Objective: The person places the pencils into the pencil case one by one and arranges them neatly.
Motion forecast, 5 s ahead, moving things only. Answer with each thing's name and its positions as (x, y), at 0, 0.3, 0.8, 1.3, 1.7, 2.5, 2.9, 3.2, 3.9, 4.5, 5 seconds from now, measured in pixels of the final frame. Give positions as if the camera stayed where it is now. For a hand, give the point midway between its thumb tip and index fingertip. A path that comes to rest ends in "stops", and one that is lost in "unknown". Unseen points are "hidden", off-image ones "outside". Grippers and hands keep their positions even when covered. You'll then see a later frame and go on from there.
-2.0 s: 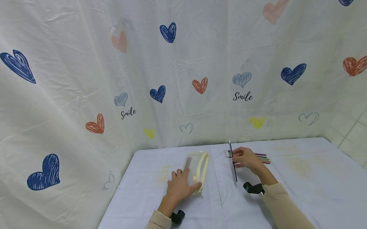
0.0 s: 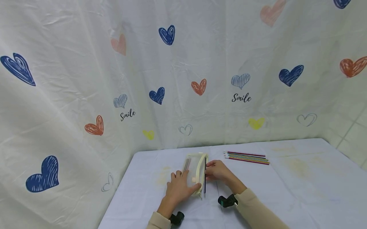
red striped pencil: (247, 161) (247, 161) (247, 161) (247, 161) (247, 161) (247, 161) (247, 161) (241, 163) (242, 165) (244, 168) (237, 168)
right hand: (210, 170) (209, 169) (208, 168) (212, 167) (221, 161) (245, 160) (251, 162) (251, 162) (250, 163) (247, 163) (241, 161)

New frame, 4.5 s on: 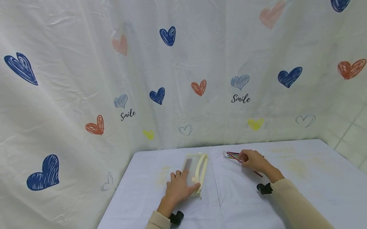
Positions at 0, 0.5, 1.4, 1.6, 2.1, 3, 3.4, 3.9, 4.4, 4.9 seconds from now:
red striped pencil: (244, 164) (238, 163) (223, 161) (220, 162) (216, 169) (208, 176) (203, 175) (201, 175) (198, 175) hidden
right hand: (246, 163) (241, 161) (228, 158) (225, 160) (222, 166) (213, 172) (210, 170) (208, 170) stops

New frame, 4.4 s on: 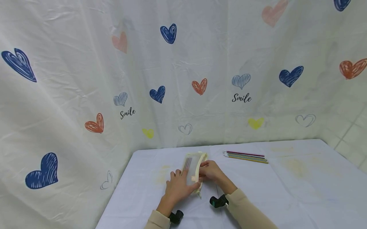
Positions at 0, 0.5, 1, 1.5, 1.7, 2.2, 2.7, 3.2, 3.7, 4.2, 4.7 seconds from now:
right hand: (204, 169) (206, 170) (215, 167) (230, 165) (235, 164) (246, 161) (251, 161) (253, 162) (252, 162) (249, 162) (242, 158)

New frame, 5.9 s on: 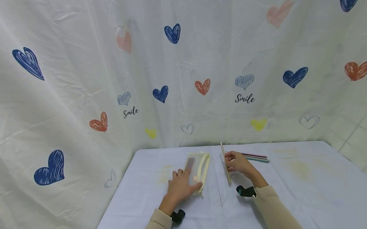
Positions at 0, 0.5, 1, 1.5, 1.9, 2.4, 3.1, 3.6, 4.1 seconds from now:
yellow-orange striped pencil: (226, 164) (220, 171) (214, 177) (207, 177) (203, 176) (202, 176) hidden hidden hidden
right hand: (230, 162) (224, 168) (217, 173) (211, 172) (208, 171) (208, 171) (211, 169) (220, 165) (231, 160)

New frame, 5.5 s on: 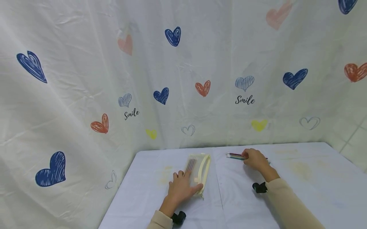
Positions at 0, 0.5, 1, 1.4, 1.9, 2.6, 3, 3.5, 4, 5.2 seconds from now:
light blue striped pencil: (240, 158) (241, 159) (242, 161) (242, 162) (243, 163) (234, 161) (228, 164) (222, 171) (217, 176) (206, 177)
right hand: (250, 161) (250, 161) (250, 161) (249, 162) (244, 160) (236, 157) (232, 160) (227, 166) (222, 170) (212, 171)

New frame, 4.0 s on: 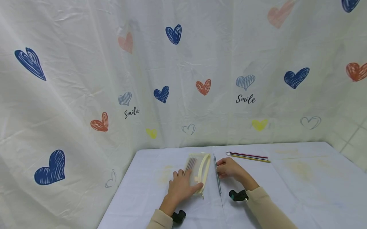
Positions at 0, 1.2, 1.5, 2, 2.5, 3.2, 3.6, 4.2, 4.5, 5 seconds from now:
light blue striped pencil: (218, 175) (206, 176) (205, 176) (204, 175) (203, 174) hidden hidden hidden hidden hidden
right hand: (222, 169) (212, 170) (211, 169) (210, 169) (209, 169) (212, 168) (222, 162) (238, 157) (243, 157) (250, 158)

